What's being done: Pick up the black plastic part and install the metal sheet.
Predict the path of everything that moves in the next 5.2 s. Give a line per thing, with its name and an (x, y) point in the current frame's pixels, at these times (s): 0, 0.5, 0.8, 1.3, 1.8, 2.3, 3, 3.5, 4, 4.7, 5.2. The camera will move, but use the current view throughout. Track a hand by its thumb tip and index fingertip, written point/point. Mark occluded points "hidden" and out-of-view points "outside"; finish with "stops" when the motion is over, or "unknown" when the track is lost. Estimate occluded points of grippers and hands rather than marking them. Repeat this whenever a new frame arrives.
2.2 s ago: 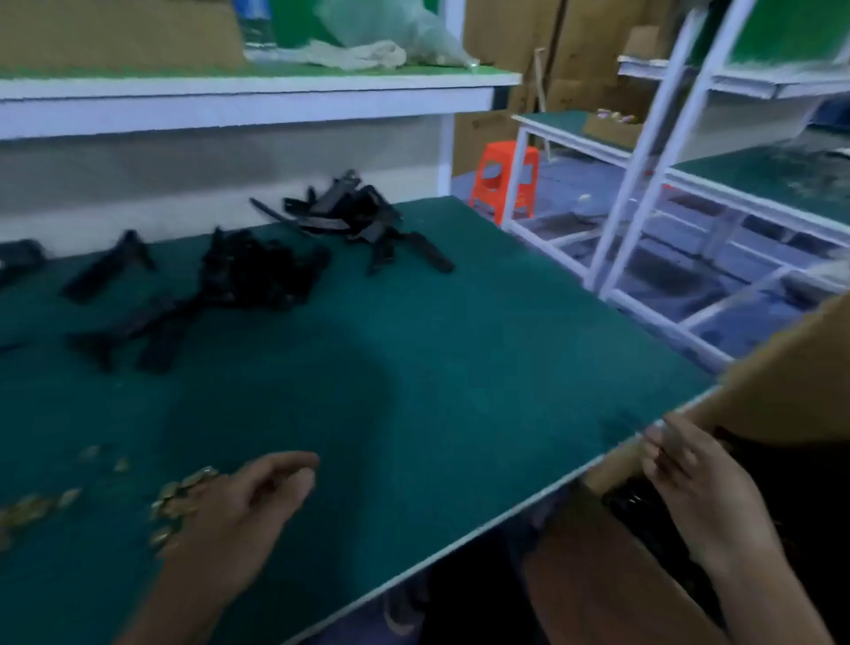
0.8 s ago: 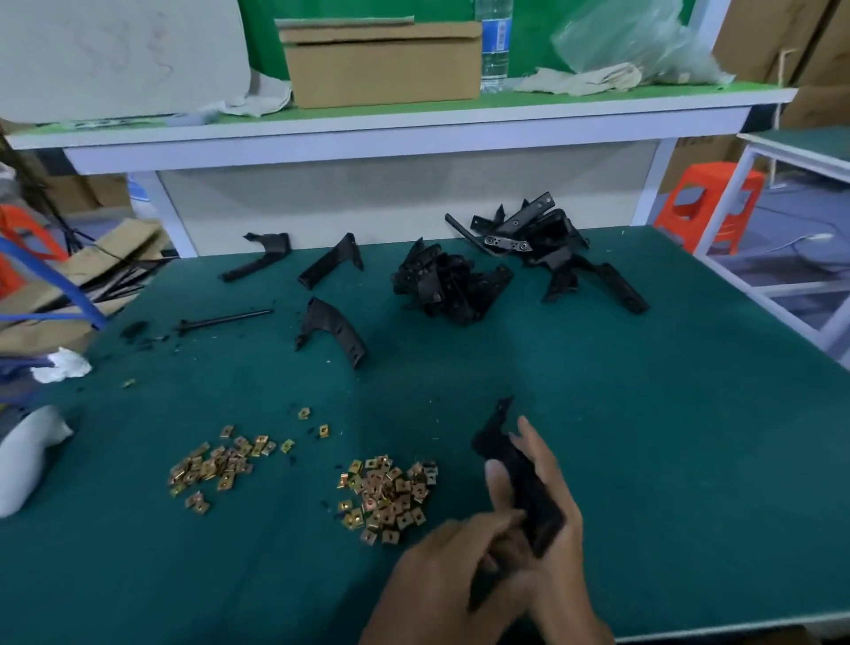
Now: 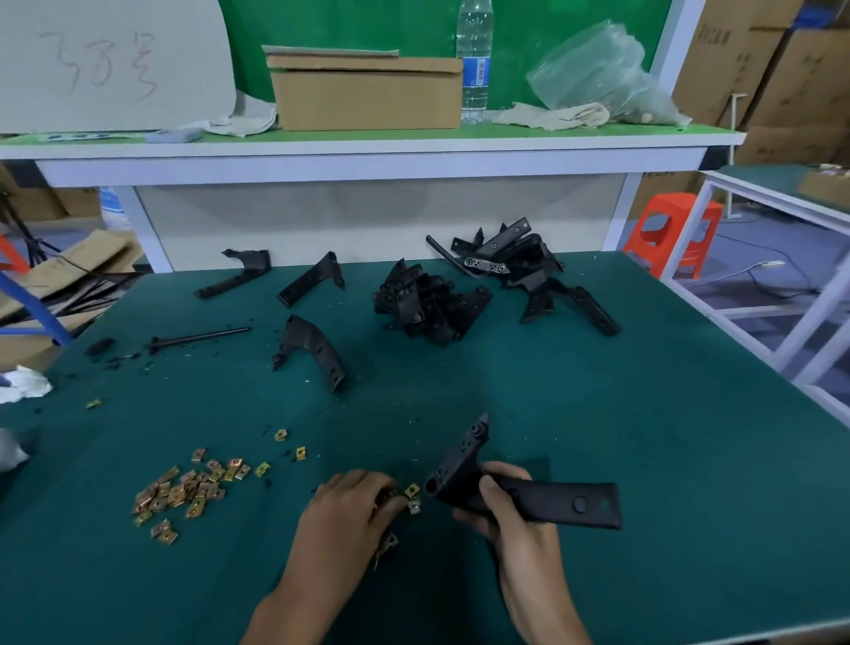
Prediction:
black plastic bracket: (511, 497) (515, 497) (513, 498) (513, 499) (514, 501) (503, 514) (445, 528) (480, 497) (519, 469) (512, 487) (504, 500)
small brass metal clip: hidden hidden hidden hidden (391, 492) (384, 468) (414, 497) (415, 496) (415, 495) (435, 499) (431, 523)
left hand: (406, 490)/(400, 486) (378, 469)/(387, 489) (362, 484)/(379, 485) (387, 487)/(388, 481) (393, 502)/(399, 485) (387, 478)/(392, 459) (401, 509)/(392, 478) (364, 490)/(387, 483) (420, 510)/(430, 497) (434, 516)/(438, 501) (443, 558)/(428, 525)
right hand: (481, 484)/(476, 478) (489, 477)/(471, 480) (488, 476)/(472, 481) (488, 477)/(473, 484) (485, 476)/(479, 487) (450, 479)/(442, 467) (421, 528)/(411, 474) (456, 465)/(442, 461) (482, 470)/(485, 453) (468, 506)/(477, 474) (464, 528)/(472, 490)

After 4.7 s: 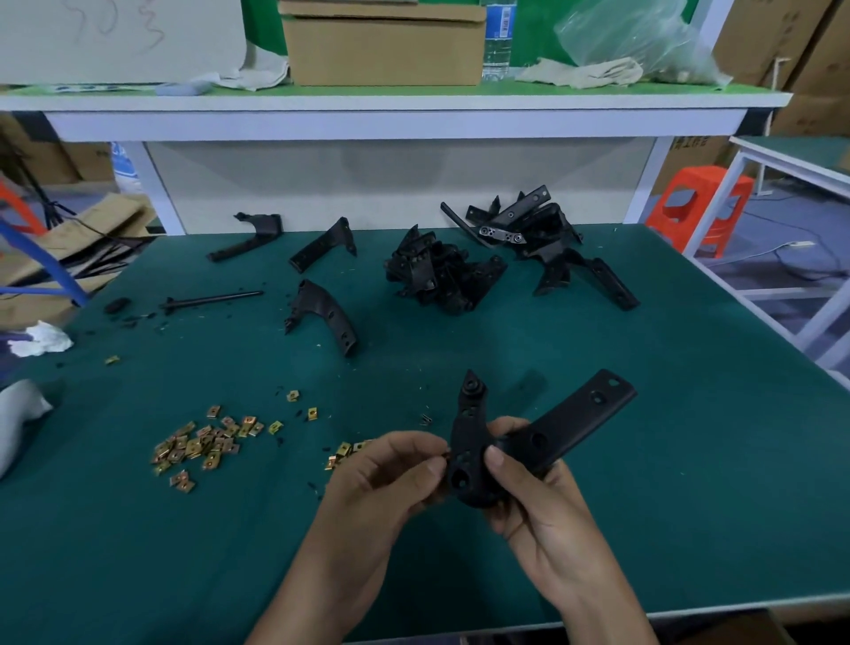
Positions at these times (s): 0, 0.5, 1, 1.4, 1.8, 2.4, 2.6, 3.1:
black plastic bracket: (525, 446) (520, 455) (512, 482) (513, 476) (527, 458) (543, 459) (539, 467) (537, 470)
small brass metal clip: (445, 457) (440, 480) (441, 534) (437, 516) (465, 479) (486, 476) (486, 496) (479, 511)
left hand: (443, 473)/(448, 460) (452, 514)/(437, 482) (439, 553)/(437, 504) (442, 542)/(439, 498) (439, 456)/(453, 454) (412, 427)/(424, 421) (436, 438)/(449, 431) (460, 460)/(459, 440)
right hand: (477, 466)/(487, 436) (473, 485)/(482, 451) (468, 518)/(471, 486) (469, 512)/(476, 473) (490, 466)/(494, 457) (504, 453)/(509, 455) (500, 478)/(503, 468) (490, 479)/(501, 470)

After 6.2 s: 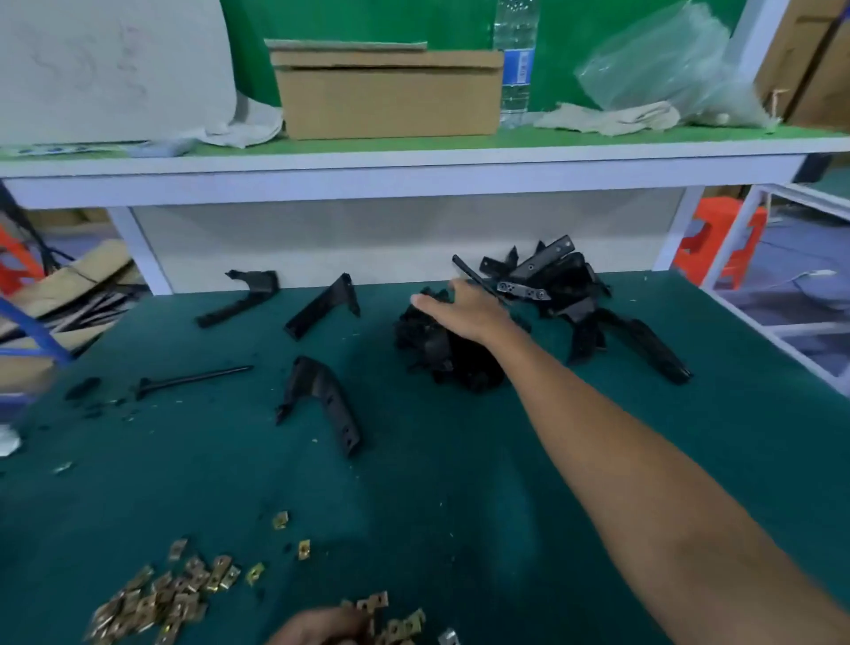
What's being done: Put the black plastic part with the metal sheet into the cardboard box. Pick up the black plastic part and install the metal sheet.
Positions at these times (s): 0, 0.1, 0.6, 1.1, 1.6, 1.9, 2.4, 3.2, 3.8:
black plastic bracket: hidden hidden (478, 322) outside outside outside outside outside outside
small brass metal clip: hidden hidden hidden hidden hidden (413, 633) outside outside outside

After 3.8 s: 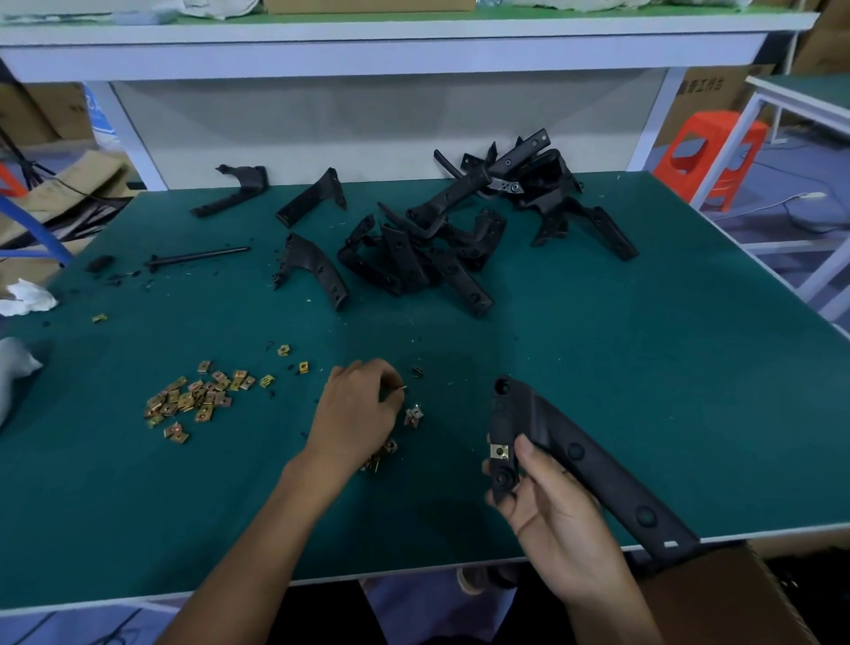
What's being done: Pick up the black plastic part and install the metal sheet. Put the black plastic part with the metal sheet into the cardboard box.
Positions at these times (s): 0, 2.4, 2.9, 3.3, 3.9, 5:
black plastic bracket: (460, 279) (460, 279) (457, 262) (500, 270) (550, 481) (582, 422)
left hand: (399, 389)/(398, 386) (454, 488)/(479, 484) (341, 486)/(359, 472) (362, 440)/(389, 448) (467, 436)/(464, 483) (470, 429)/(492, 436)
right hand: (512, 447)/(495, 433) (635, 384)/(628, 366) (477, 285)/(488, 267) (552, 312)/(547, 288) (510, 475)/(505, 425) (512, 419)/(524, 346)

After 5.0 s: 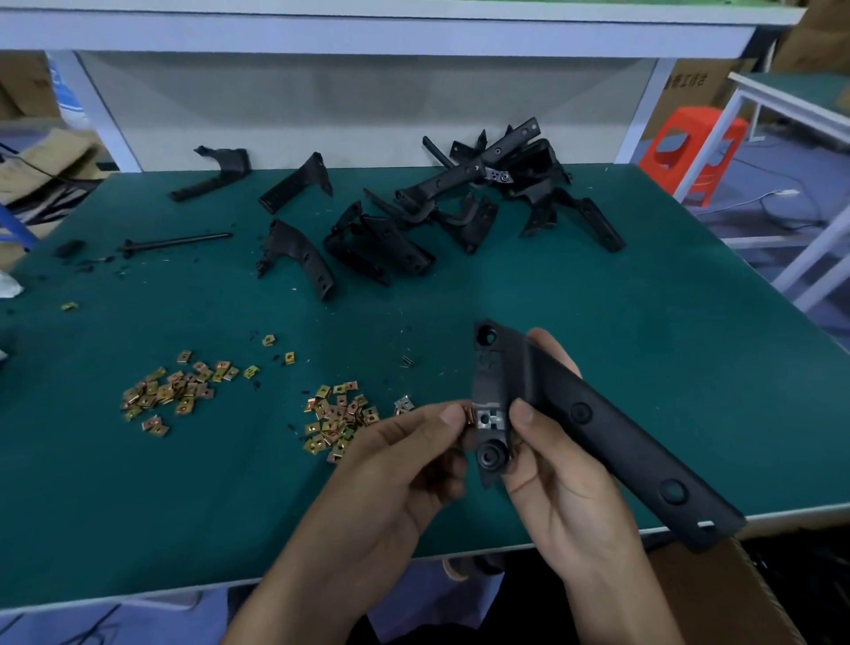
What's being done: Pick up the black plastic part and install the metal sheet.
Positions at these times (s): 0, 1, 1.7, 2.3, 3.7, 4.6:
black plastic bracket: (578, 412) (582, 442) stops
small brass metal clip: (487, 419) (506, 453) (500, 453) (497, 458) (505, 456) (495, 466)
small brass metal clip: hidden hidden hidden hidden (413, 374) (472, 406)
left hand: (464, 420)/(487, 428) (411, 396)/(391, 398) (392, 383)/(391, 389) (362, 383)/(373, 379) (421, 393)/(412, 374) (474, 415)/(473, 389)
right hand: (508, 410)/(518, 336) (525, 446)/(535, 385) (523, 443)/(533, 382) (515, 441)/(527, 385) (528, 436)/(528, 376) (522, 425)/(511, 363)

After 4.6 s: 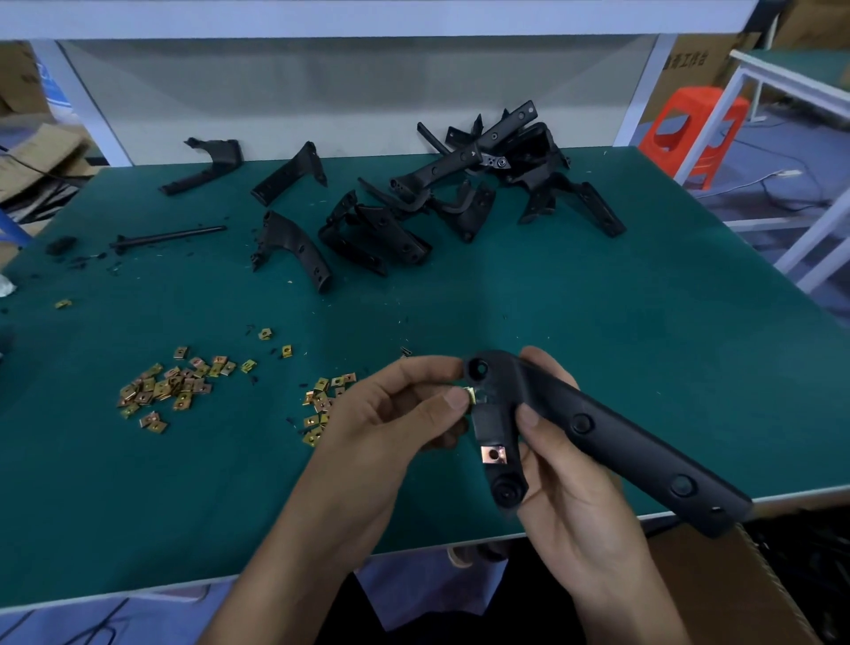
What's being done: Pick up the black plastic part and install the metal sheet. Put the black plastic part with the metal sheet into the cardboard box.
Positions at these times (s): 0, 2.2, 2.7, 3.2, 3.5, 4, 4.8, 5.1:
black plastic bracket: (295, 242) (295, 242) (295, 242) (300, 237) (465, 339) (521, 381) stops
right hand: (521, 413)/(509, 350) (522, 393)/(516, 370) (458, 401)/(449, 392) (451, 391)/(458, 360) (431, 338)/(473, 295) (509, 355)/(500, 337) (486, 368)/(492, 345) (472, 385)/(481, 357)

